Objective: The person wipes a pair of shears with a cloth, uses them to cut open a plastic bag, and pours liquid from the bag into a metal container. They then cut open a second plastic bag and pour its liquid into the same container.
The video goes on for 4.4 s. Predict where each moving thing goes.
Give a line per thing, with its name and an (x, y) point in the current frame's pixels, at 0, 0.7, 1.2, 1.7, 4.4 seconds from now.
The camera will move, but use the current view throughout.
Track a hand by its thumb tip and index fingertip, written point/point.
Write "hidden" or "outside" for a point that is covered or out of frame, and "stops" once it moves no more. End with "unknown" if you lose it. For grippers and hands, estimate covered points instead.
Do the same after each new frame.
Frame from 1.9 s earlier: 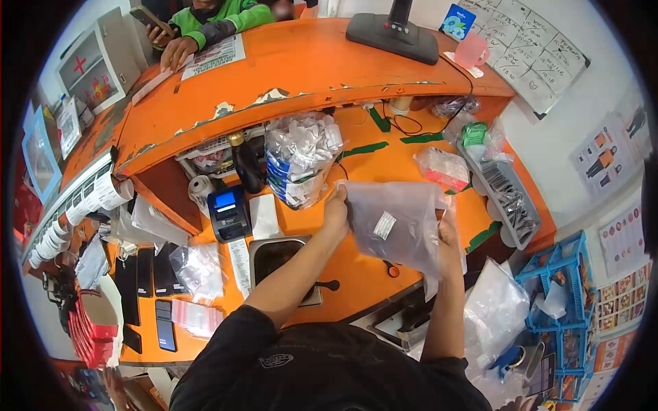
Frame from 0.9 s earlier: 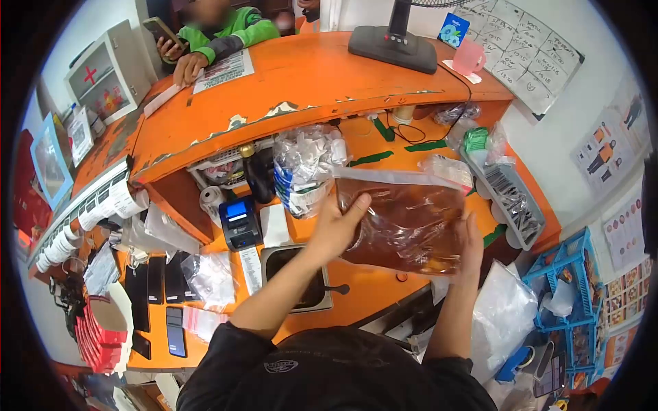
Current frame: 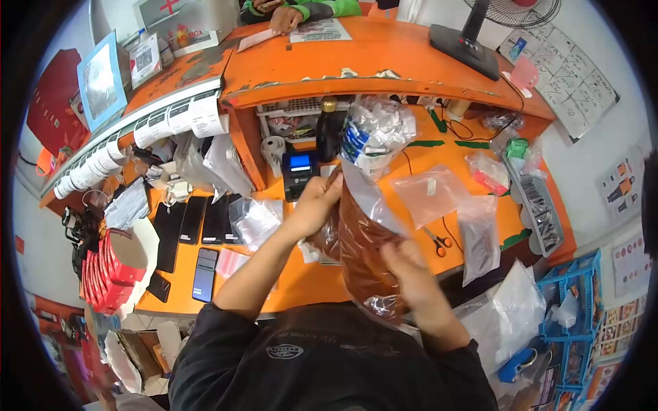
plastic pouch of brown sauce: (365, 245) (473, 259) (330, 243) (319, 225) (301, 231)
square metal container: (317, 250) (384, 233) (374, 231) stops
left hand: (340, 171)/(349, 191) (348, 222)/(346, 221) (290, 189)/(302, 215) (267, 190)/(287, 203) (250, 211)/(274, 216)
right hand: (385, 237)/(378, 225) (505, 235)/(501, 225) (363, 237)/(349, 226) (339, 239)/(328, 221) (336, 234)/(344, 208)

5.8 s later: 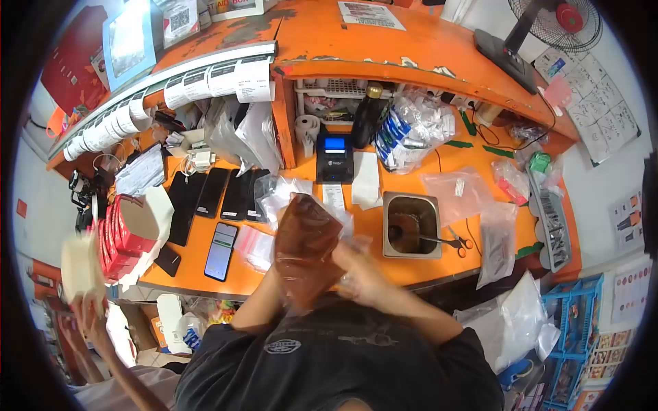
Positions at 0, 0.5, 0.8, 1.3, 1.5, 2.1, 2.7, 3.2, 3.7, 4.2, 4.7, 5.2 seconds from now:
plastic pouch of brown sauce: (306, 250) (360, 269) (361, 250) (343, 266) (334, 245) (371, 269) (406, 250) (402, 227) (414, 228) (411, 220) (414, 219) (409, 214)
orange-handled scissors: (459, 242) (459, 242) (459, 242) (459, 242) (459, 242) (459, 242) (459, 242) (459, 242) (463, 247) (467, 251) (459, 219) (458, 207)
left hand: (318, 202)/(314, 213) (318, 234)/(324, 198) (354, 233)/(356, 229) (316, 254)/(316, 249) (366, 265)/(373, 248) (356, 263)/(358, 258) (396, 242)/(399, 236) (380, 211)/(374, 206) (423, 211)/(425, 208) (433, 203)/(439, 199) (442, 202)/(441, 199) (439, 199)/(440, 199)
right hand: (384, 188)/(361, 192) (341, 260)/(359, 255) (386, 261)/(393, 249) (378, 266)/(376, 262) (379, 269)/(376, 265) (426, 273)/(416, 287) (451, 223)/(440, 220) (431, 222)/(431, 218) (461, 223)/(461, 225) (470, 258)/(470, 250) (465, 236)/(468, 219) (463, 223)/(457, 211)

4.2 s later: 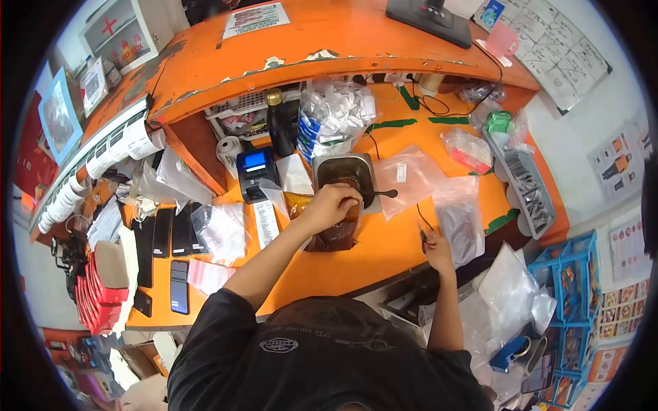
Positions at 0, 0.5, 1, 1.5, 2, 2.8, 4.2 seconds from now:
orange-handled scissors: (424, 239) (392, 214) (388, 201) (382, 201) (368, 201) (403, 203) (423, 230)
left hand: (354, 203)/(359, 198) (363, 201)/(362, 198) (361, 198)/(364, 197) (364, 197)/(366, 197) (366, 194)/(367, 193) (317, 88)/(320, 91) (332, 221)/(322, 220)
right hand: (427, 247)/(425, 238) (401, 232)/(403, 212) (396, 219)/(388, 205) (388, 216)/(387, 205) (371, 213)/(378, 204) (398, 218)/(411, 211) (353, 246)/(353, 231)

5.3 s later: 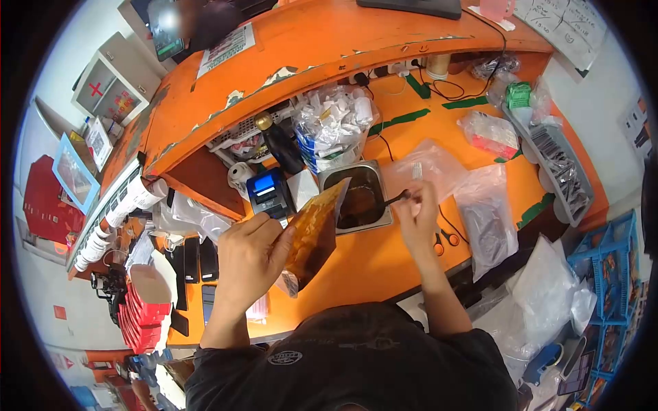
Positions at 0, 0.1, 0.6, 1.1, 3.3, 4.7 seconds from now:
plastic pouch of brown sauce: (314, 236) (316, 237) (321, 249) (318, 241) (321, 202) (327, 202)
left hand: (288, 231)/(277, 239) (289, 234)/(277, 242) (331, 202)/(317, 205) (338, 185)/(328, 176) (316, 161)/(328, 154) (331, 167)/(332, 160)
right hand: (404, 200)/(405, 189) (368, 233)/(363, 211) (328, 277)/(318, 266) (322, 283)/(314, 285) (348, 254)/(341, 266) (345, 258)/(340, 273)

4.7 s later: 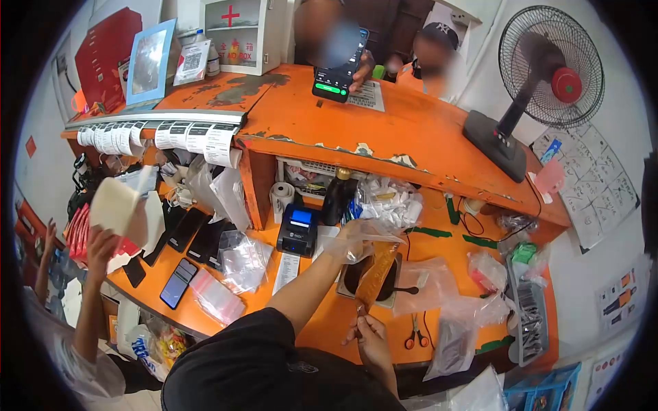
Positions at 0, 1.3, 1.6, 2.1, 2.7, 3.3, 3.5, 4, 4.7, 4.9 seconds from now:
plastic pouch of brown sauce: (374, 269) (362, 265) (364, 265) (351, 278) (336, 299) (337, 296) (341, 297) (344, 289) (393, 296) (399, 282)
left hand: (378, 242)/(381, 237) (360, 229)/(371, 227) (358, 227)/(370, 227) (364, 229)/(371, 231) (350, 261)/(350, 263) (336, 265)/(348, 258) (331, 273)/(343, 261) (282, 234)/(296, 235) (384, 289)/(390, 291) (376, 290)/(383, 283)
right hand: (362, 316)/(351, 325) (357, 319)/(347, 329) (355, 321)/(344, 330) (343, 337)/(338, 342) (353, 324)/(349, 321) (348, 311)/(346, 300) (356, 311)/(359, 299) (386, 296)/(382, 289) (359, 331)/(362, 317) (400, 333)/(409, 316)

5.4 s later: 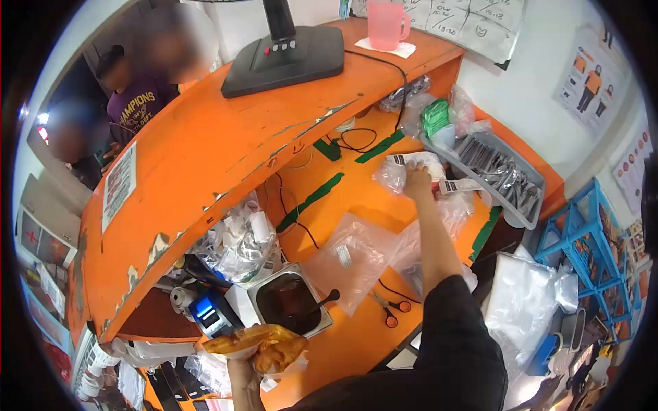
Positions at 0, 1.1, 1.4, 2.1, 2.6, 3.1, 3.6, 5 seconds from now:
plastic pouch of brown sauce: (262, 349) (261, 343) (245, 363) (202, 404) (187, 396) (258, 367) (384, 345) (385, 260)
translucent bag with white label: (350, 259) (350, 259) (350, 259) (350, 259) (350, 259) (350, 259) (350, 259) (381, 278)
bagged red and white food box: (411, 173) (356, 203) (347, 249) (76, 197) (49, 276) hidden hidden hidden
left hand: (256, 344)/(250, 328) (254, 344)/(250, 327) (237, 368)/(231, 349) (196, 406)/(189, 395) (188, 402)/(182, 388) (255, 374)/(250, 357) (360, 341)/(372, 327) (355, 265)/(361, 233)
right hand: (405, 185)/(410, 164) (376, 198)/(369, 184) (395, 200)/(363, 179) (60, 186)/(65, 174) (46, 265)/(44, 252) (284, 384)/(267, 360) (394, 344)/(388, 325) (404, 264)/(405, 254)

